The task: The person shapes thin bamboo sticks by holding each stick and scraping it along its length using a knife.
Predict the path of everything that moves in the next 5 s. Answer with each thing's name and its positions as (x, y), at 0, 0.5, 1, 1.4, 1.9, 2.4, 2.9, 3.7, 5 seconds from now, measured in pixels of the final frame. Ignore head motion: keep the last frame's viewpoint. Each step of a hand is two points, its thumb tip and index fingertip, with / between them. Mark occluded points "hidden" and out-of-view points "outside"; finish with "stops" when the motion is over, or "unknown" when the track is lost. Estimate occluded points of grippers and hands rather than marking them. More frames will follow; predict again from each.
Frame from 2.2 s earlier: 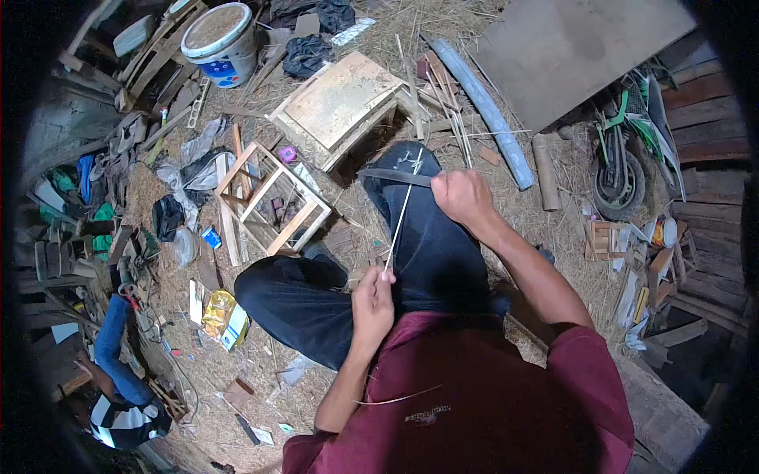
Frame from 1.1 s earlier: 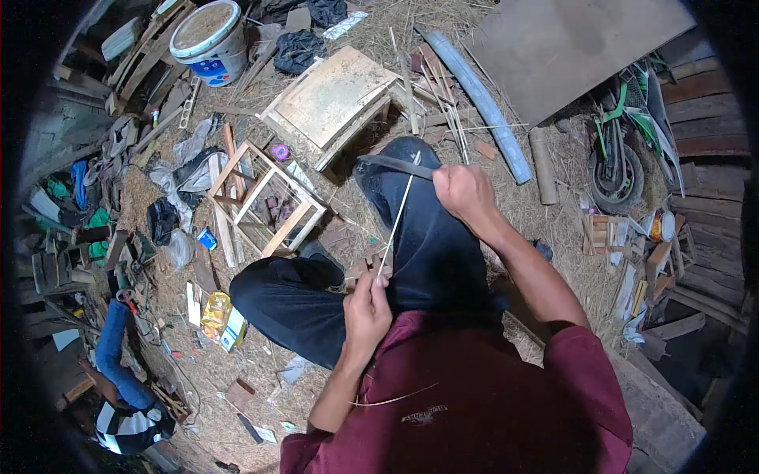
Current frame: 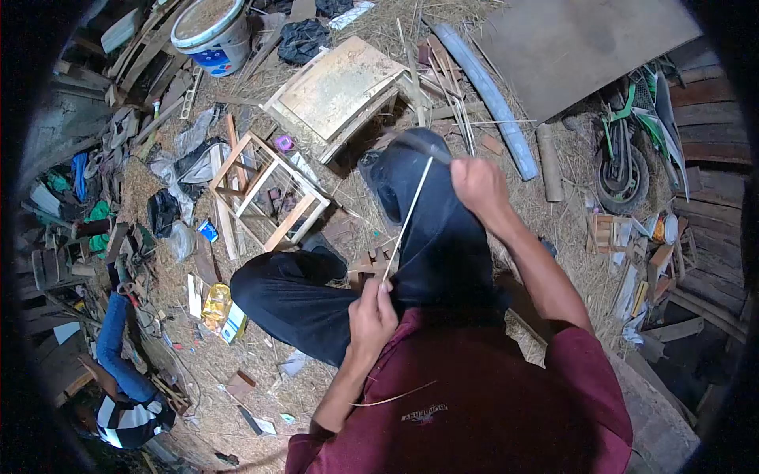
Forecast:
thin bamboo stick: (407, 222) (428, 154) (418, 202) (399, 207) (421, 176) (417, 202) (423, 198) (420, 173) (394, 184)
black-handled knife: (439, 154) (417, 188) (431, 171) (447, 173) (424, 196) (443, 178) (435, 171) (427, 169) (408, 199)
left hand: (381, 284)/(386, 285) (404, 207)/(406, 208) (394, 263)/(399, 263) (377, 275)/(385, 277) (406, 236)/(412, 242) (389, 265)/(394, 266) (398, 258)/(401, 258) (403, 227)/(408, 237) (383, 223)/(393, 231)
right hand: (459, 158)/(461, 172) (441, 179)/(446, 189) (451, 173)/(453, 182) (462, 174)/(462, 185) (444, 187)/(451, 198) (463, 175)/(465, 186) (457, 168)/(461, 182) (450, 163)/(456, 179) (415, 196)/(439, 205)

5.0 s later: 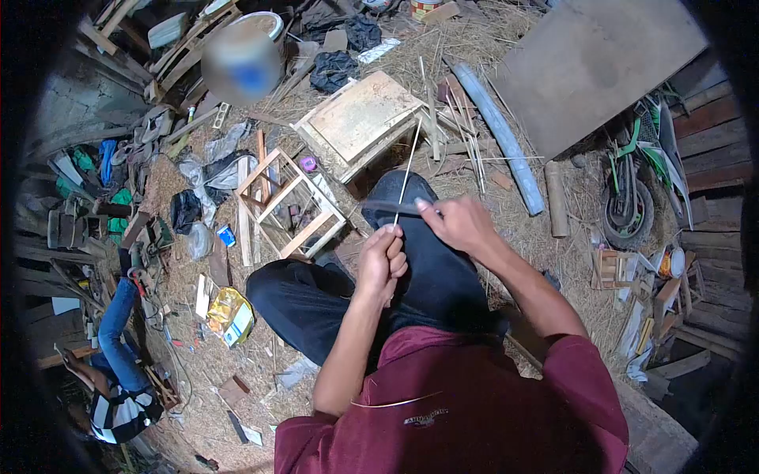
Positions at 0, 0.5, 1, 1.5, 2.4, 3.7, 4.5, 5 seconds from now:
thin bamboo stick: (402, 194) (402, 242) (369, 271) (405, 203) (414, 173) (414, 191) (422, 182) (418, 213)
black-handled knife: (414, 210) (430, 200) (440, 182) (423, 210) (418, 201) (419, 215) (423, 209) (432, 202)
left hand: (390, 227)/(398, 234) (386, 283)/(392, 295) (355, 321)/(361, 331) (395, 237)/(399, 248) (399, 217)/(406, 233) (396, 239)/(399, 250) (408, 222)/(414, 227) (397, 264)/(401, 266)
right hand: (420, 205)/(442, 219) (430, 206)/(453, 212) (448, 187)/(462, 204) (422, 218)/(449, 222) (419, 208)/(443, 212) (419, 222)/(447, 220) (426, 213)/(448, 220) (433, 208)/(454, 216)

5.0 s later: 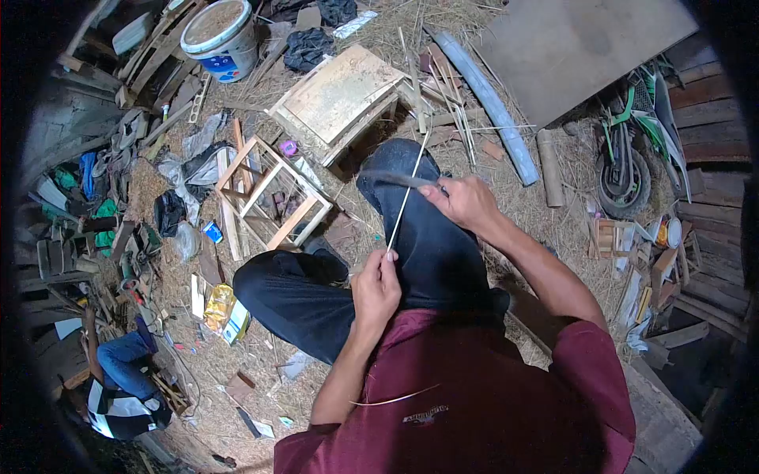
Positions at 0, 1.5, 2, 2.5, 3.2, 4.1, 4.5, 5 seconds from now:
thin bamboo stick: (406, 198) (387, 238) (414, 169) (390, 192) (368, 203) (262, 130) (240, 134) (215, 139)
black-handled knife: (421, 184) (439, 162) (423, 181) (428, 172) (447, 149) (268, 35) (282, 83) (271, 105)
left hand: (387, 256)/(392, 256) (369, 296)/(373, 292) (399, 223)/(403, 228) (375, 246)/(382, 249) (354, 264)/(366, 275) (262, 149)/(274, 142) (238, 137)/(242, 134) (211, 140)/(214, 137)
right hand: (423, 191)/(446, 197) (443, 171)/(461, 183) (423, 190)/(447, 193) (432, 178)/(453, 186) (454, 156)/(456, 171) (246, 82)/(254, 89) (270, 108)/(280, 112) (268, 135)/(272, 134)

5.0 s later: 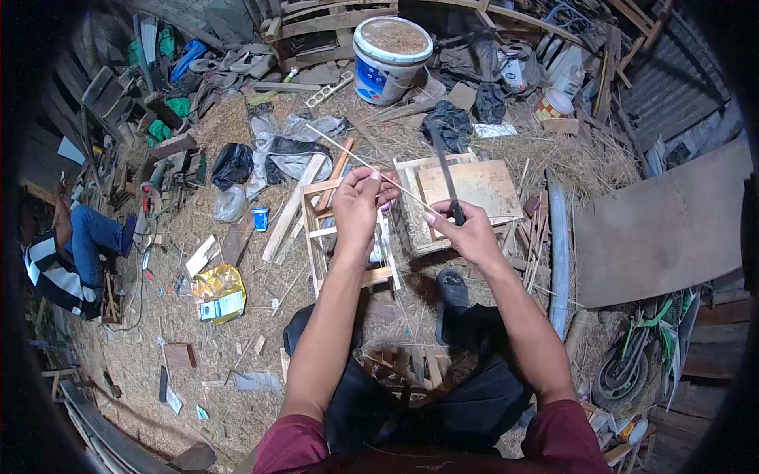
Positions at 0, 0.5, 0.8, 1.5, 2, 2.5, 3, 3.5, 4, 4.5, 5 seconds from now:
thin bamboo stick: (377, 173) (401, 185) (453, 230) (520, 349) (504, 364) (520, 346) (515, 352) (521, 345) (500, 363) (500, 369) (494, 382)
black-handled knife: (451, 190) (483, 183) (515, 193) (520, 345) (520, 344) (553, 342) (532, 342) (528, 347) (520, 359) (540, 351) (540, 345)
left hand: (376, 172)/(377, 171) (371, 178)/(371, 173) (425, 242)/(427, 239) (518, 358)/(516, 364) (493, 383)/(492, 388) (515, 356)/(515, 363) (513, 360)/(512, 368) (518, 349)/(518, 361) (490, 376)/(492, 385) (489, 382)/(490, 392) (486, 395)/(485, 402)
right hand: (431, 216)/(431, 214) (464, 206)/(464, 209) (503, 204)/(501, 207) (538, 348)/(531, 353) (536, 350)/(529, 355) (561, 353)/(561, 337) (531, 362)/(532, 339) (527, 365)/(530, 341) (521, 374)/(520, 352) (536, 368)/(548, 343) (538, 365)/(550, 339)

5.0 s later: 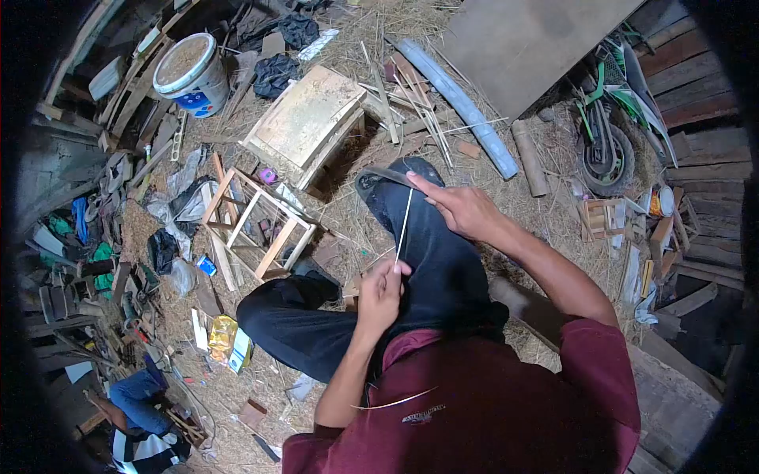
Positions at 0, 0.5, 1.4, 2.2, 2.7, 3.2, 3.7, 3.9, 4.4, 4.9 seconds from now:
thin bamboo stick: (398, 249) (397, 214) (395, 205) (390, 206) (384, 211) (386, 240) (398, 232) (389, 249) (396, 254) (402, 210)
black-handled knife: (414, 184) (407, 200) (405, 181) (400, 185) (400, 190) (407, 173) (409, 180) (409, 177) (416, 181) (410, 198)
left hand: (399, 265)/(409, 272) (398, 227)/(408, 234) (394, 205)/(408, 218) (388, 215)/(397, 219) (381, 227)/(393, 232) (382, 256)/(393, 261) (395, 248)/(401, 252) (386, 269)/(396, 273) (392, 261)/(403, 271) (397, 210)/(412, 219)
right hand: (437, 202)/(414, 172) (430, 216)/(398, 192) (428, 200)/(403, 173) (422, 203)/(395, 176) (420, 206)/(397, 176) (427, 195)/(407, 166) (427, 200)/(406, 168) (427, 198)/(406, 167) (436, 200)/(414, 170) (434, 214)/(405, 188)

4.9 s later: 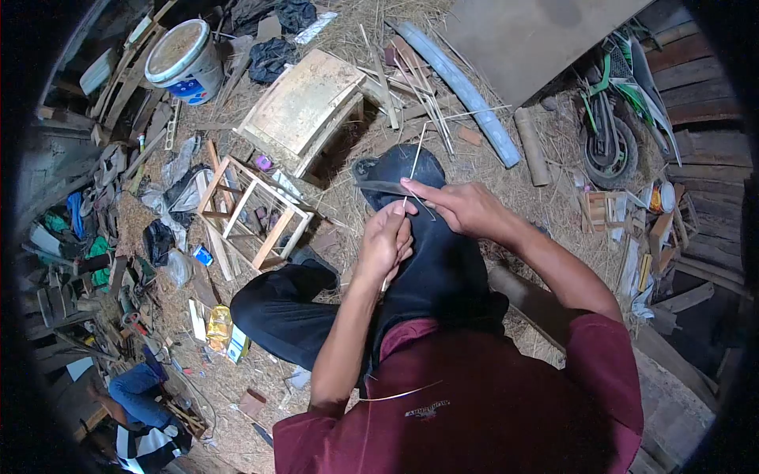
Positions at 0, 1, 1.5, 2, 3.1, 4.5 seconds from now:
thin bamboo stick: (404, 204) (406, 204) (391, 232) (389, 262) (185, 138) (194, 168)
black-handled knife: (413, 191) (411, 190) (415, 178) (422, 163) (247, 112) (235, 111)
left hand: (399, 204)/(415, 213) (401, 205)/(415, 216) (385, 235)/(401, 247) (383, 271)/(397, 281) (197, 154)/(207, 144) (152, 196)/(158, 187)
right hand: (438, 208)/(407, 181) (430, 205)/(404, 179) (427, 195)/(407, 163) (440, 182)/(424, 151) (239, 133)/(248, 143) (230, 135)/(236, 141)

